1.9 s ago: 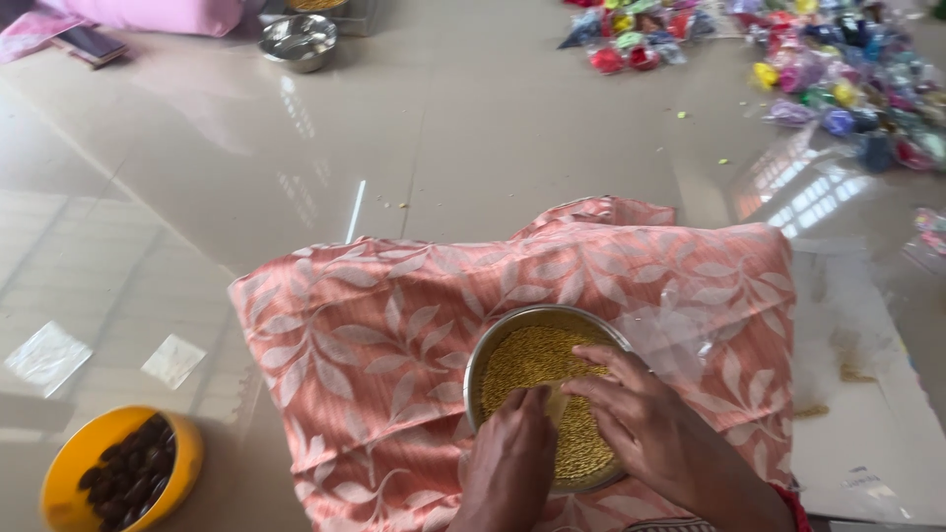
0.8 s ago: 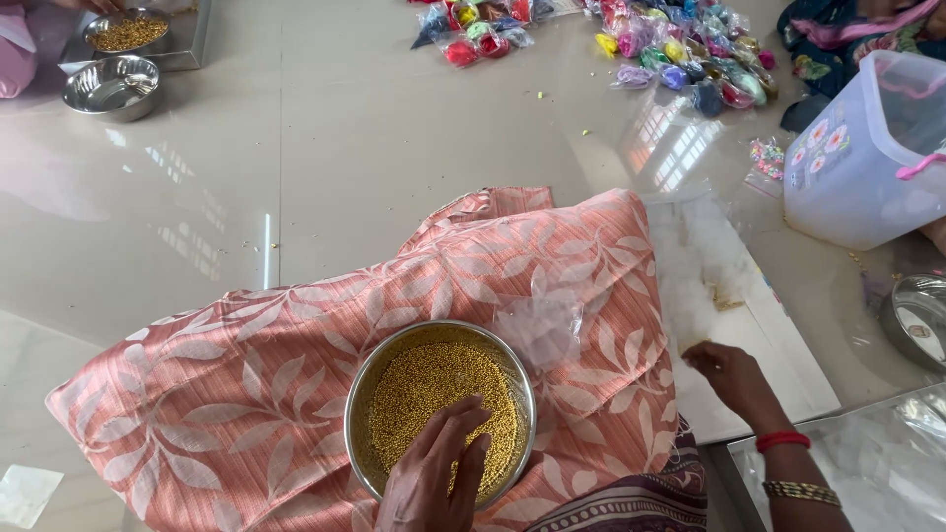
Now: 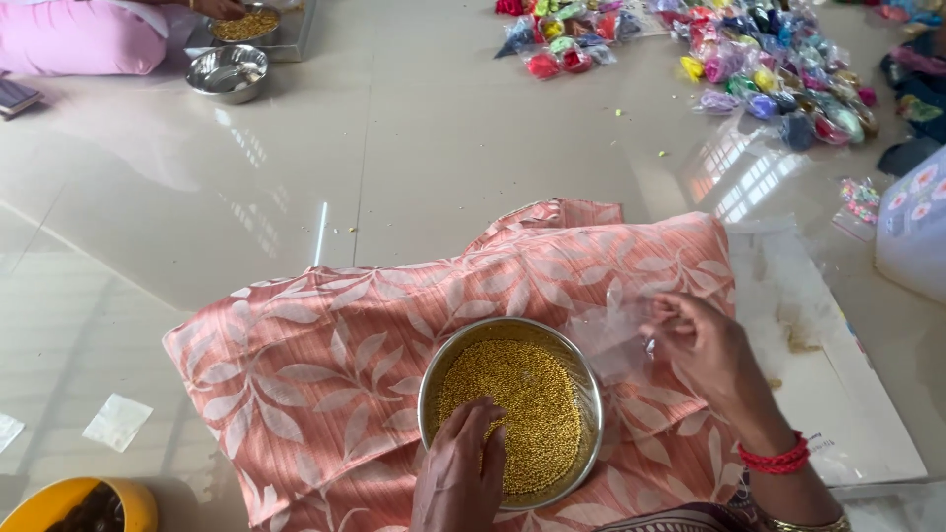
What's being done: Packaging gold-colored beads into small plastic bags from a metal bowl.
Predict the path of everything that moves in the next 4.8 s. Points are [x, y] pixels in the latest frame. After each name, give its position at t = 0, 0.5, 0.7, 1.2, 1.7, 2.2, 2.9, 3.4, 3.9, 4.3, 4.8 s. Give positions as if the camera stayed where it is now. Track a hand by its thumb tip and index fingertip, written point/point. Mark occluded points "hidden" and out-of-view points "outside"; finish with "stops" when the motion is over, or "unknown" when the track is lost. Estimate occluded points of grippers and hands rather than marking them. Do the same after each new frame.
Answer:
small clear plastic bag: [615, 334] [629, 335] [623, 337] [520, 372] [538, 409] [530, 423] [524, 440] [520, 433] [519, 432] [528, 421] [501, 422]
left hand: [499, 427]/[499, 406] [512, 428]/[511, 408] [528, 418]/[520, 391] [511, 396]/[521, 398] [528, 418]/[506, 422] [517, 432]/[497, 435] [528, 447]/[497, 445] [535, 453]/[495, 445] [502, 414]/[497, 413] [506, 424]/[508, 410] [479, 416]/[488, 395]
right hand: [653, 324]/[656, 295] [671, 330]/[666, 318] [676, 333]/[669, 320] [570, 379]/[563, 367] [552, 427]/[530, 400] [545, 460]/[525, 429] [553, 461]/[533, 421] [559, 457]/[540, 409] [555, 452]/[542, 431] [542, 447]/[535, 425] [535, 463]/[516, 440]

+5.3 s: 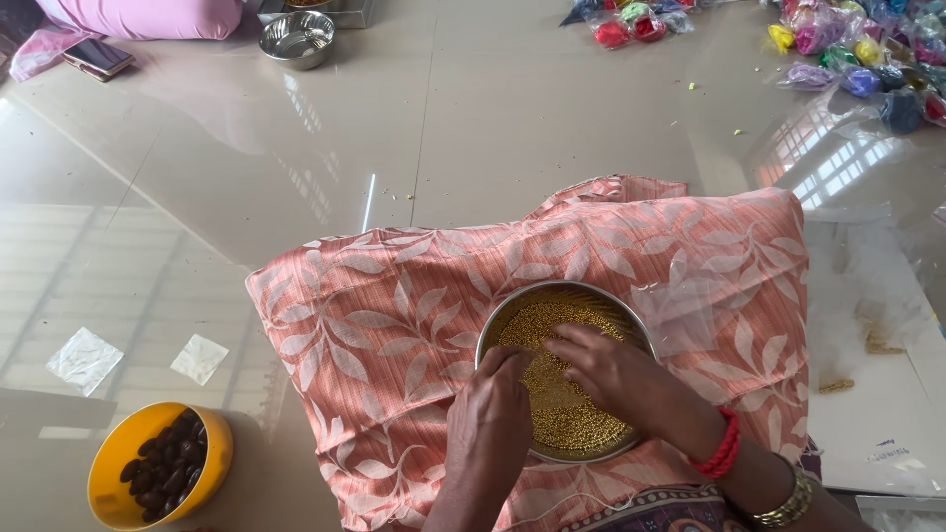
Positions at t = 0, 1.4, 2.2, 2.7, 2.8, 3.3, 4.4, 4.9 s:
small clear plastic bag: [547, 383] [575, 390] [599, 356] [801, 416] [801, 416] hidden hidden hidden
small clear plastic bag: hidden hidden hidden hidden hidden hidden [652, 311] [599, 332]
left hand: [517, 382]/[524, 359] [533, 395]/[549, 374] [584, 364]/[577, 335] [591, 365]/[582, 326] [589, 365]/[583, 328] [579, 365]/[576, 337] [584, 381]/[583, 357] [582, 356]/[570, 317]
right hand: [573, 372]/[553, 341] [599, 379]/[568, 365] [636, 387]/[631, 360] [861, 387]/[849, 357] [838, 407]/[823, 384] [784, 406]/[824, 379] [669, 314]/[672, 287] [616, 348]/[623, 314]

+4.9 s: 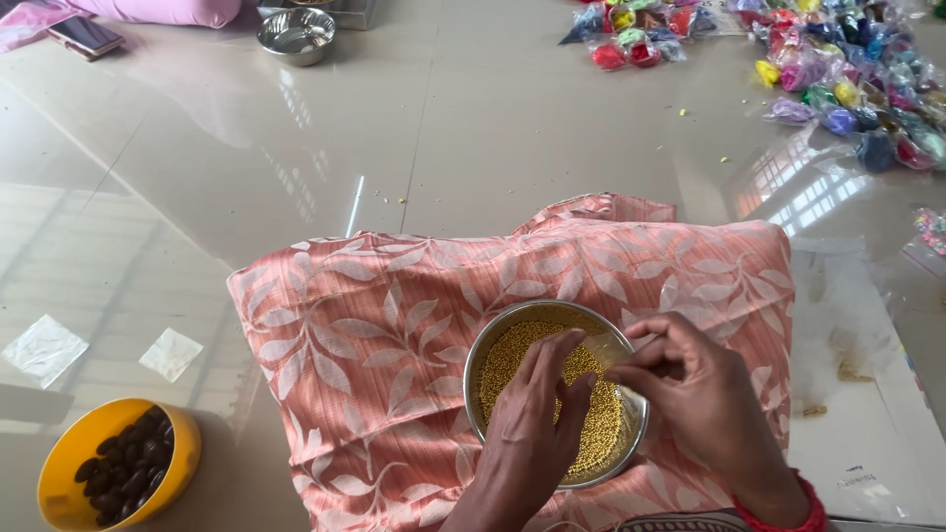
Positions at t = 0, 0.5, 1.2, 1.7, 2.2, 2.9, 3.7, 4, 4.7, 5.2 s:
small clear plastic bag: [605, 352] [589, 369] [582, 374] [582, 376] [575, 379] [581, 385] [579, 393] [577, 394] [544, 402] [546, 399]
left hand: [591, 379]/[580, 337] [569, 385]/[562, 372] [563, 388]/[559, 395] [564, 389]/[552, 397] [551, 384]/[547, 397] [549, 380]/[547, 397] [560, 373]/[547, 375] [586, 408]/[579, 397] [509, 392]/[520, 379] [507, 411]/[520, 387]
right hand: [621, 370]/[630, 335] [618, 372]/[615, 335] [632, 371]/[620, 335] [640, 370]/[623, 341] [634, 403]/[608, 354] [635, 407]/[611, 358] [610, 391]/[610, 371] [589, 402]/[592, 378] [589, 413]/[584, 379] [578, 417]/[570, 407]

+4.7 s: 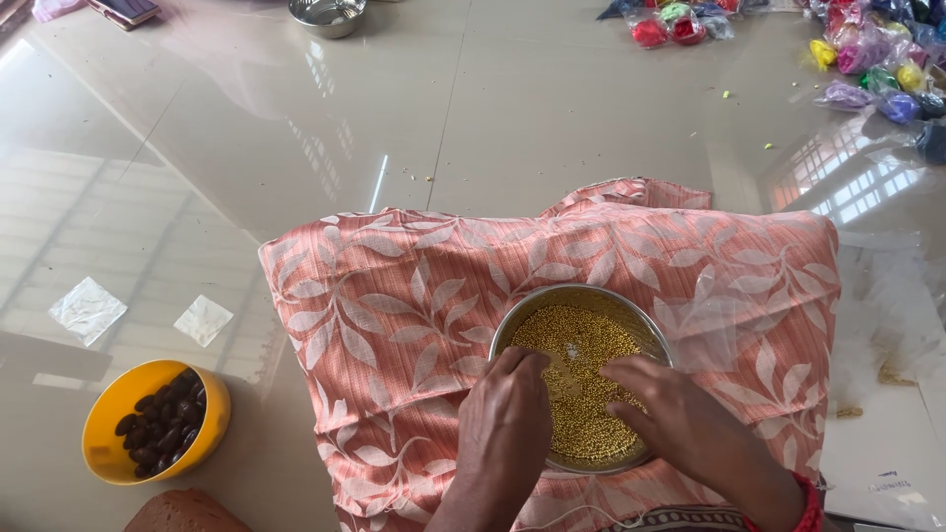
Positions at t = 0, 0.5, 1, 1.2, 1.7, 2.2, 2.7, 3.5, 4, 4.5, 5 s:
small clear plastic bag: [568, 387] [570, 385] [582, 392] [583, 394] [588, 388] [602, 394] [608, 392] [604, 386] [609, 384] [898, 342] [825, 394]
left hand: [532, 376]/[544, 363] [529, 395]/[543, 371] [554, 405]/[569, 376] [554, 400]/[570, 371] [555, 394]/[575, 365] [576, 398]/[591, 371] [582, 403]/[597, 375] [583, 400]/[592, 365] [590, 386]/[598, 372] [601, 377]/[597, 346] [590, 378]/[591, 359]
right hand: [614, 401]/[609, 366] [601, 404]/[593, 394] [616, 393]/[606, 385] [612, 398]/[602, 391] [629, 381]/[618, 376] [656, 385]/[617, 370] [641, 395]/[619, 366] [635, 395]/[617, 365] [629, 416]/[635, 404] [912, 394]/[912, 357] [860, 409]/[857, 395]

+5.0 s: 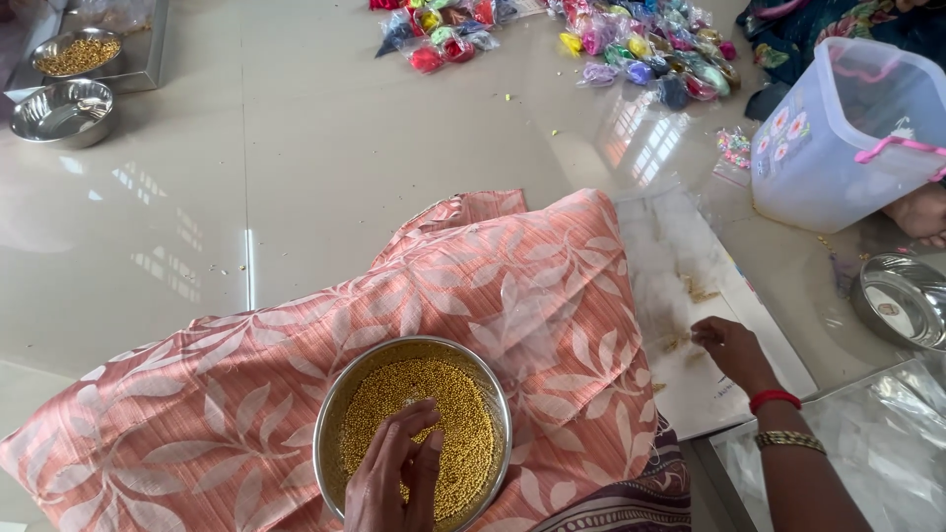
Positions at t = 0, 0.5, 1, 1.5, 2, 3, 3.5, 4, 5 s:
small clear plastic bag: hidden hidden hidden hidden hidden [511, 324] [528, 317] [501, 349] [424, 412]
left hand: [434, 436]/[434, 412] [433, 433]/[433, 409] [433, 433]/[433, 410] [431, 434]/[431, 410] [433, 433]/[434, 409] [434, 437]/[434, 418] [424, 440]/[427, 421] [419, 422]/[410, 387] [414, 422]/[415, 424]
right hand: [702, 339]/[697, 328] [685, 360]/[715, 329] [672, 346]/[698, 324] [673, 332]/[681, 322] [663, 339]/[679, 326] [519, 339]/[534, 295] [557, 330]/[557, 295] [541, 347]/[530, 337] [535, 332]/[541, 296]

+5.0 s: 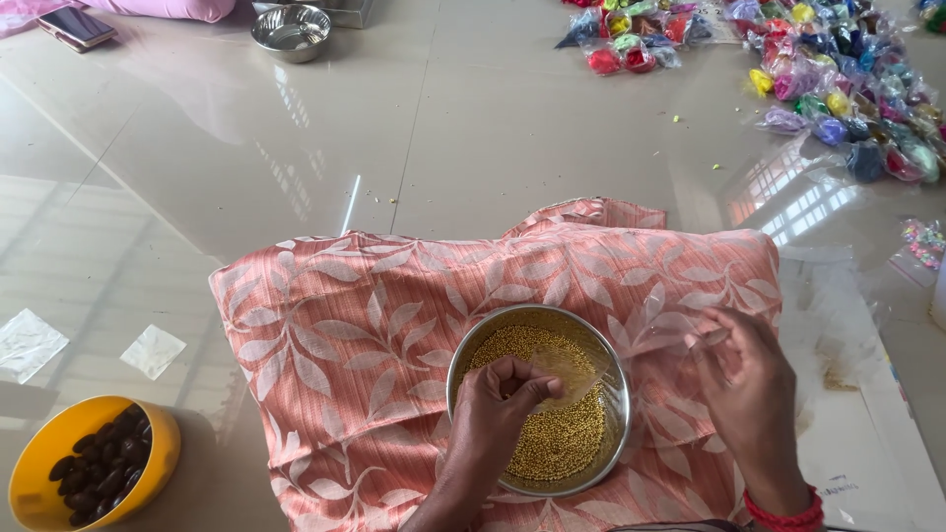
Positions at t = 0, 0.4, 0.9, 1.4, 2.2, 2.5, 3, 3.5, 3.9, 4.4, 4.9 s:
small clear plastic bag: [565, 378] [575, 391] [561, 386] [547, 410] [525, 400] [514, 402] [527, 408] [552, 415] [558, 414] [554, 394] [581, 393]
left hand: [555, 383]/[551, 386] [559, 394]/[552, 398] [558, 401]/[545, 364] [526, 408]/[533, 382] [494, 402]/[503, 382] [490, 399]/[496, 383] [500, 409]/[513, 387] [520, 423]/[535, 397] [530, 421]/[542, 396] [521, 393]/[540, 378] [551, 388]/[556, 368]
right hand: [691, 343]/[707, 311] [613, 415]/[599, 382] [591, 406]/[587, 386] [546, 436]/[544, 404] [565, 402]/[558, 367] [546, 454]/[538, 409] [565, 419]/[551, 409] [601, 395]/[572, 389] [583, 406]/[558, 392] [601, 406]/[586, 385] [615, 412]/[606, 381]

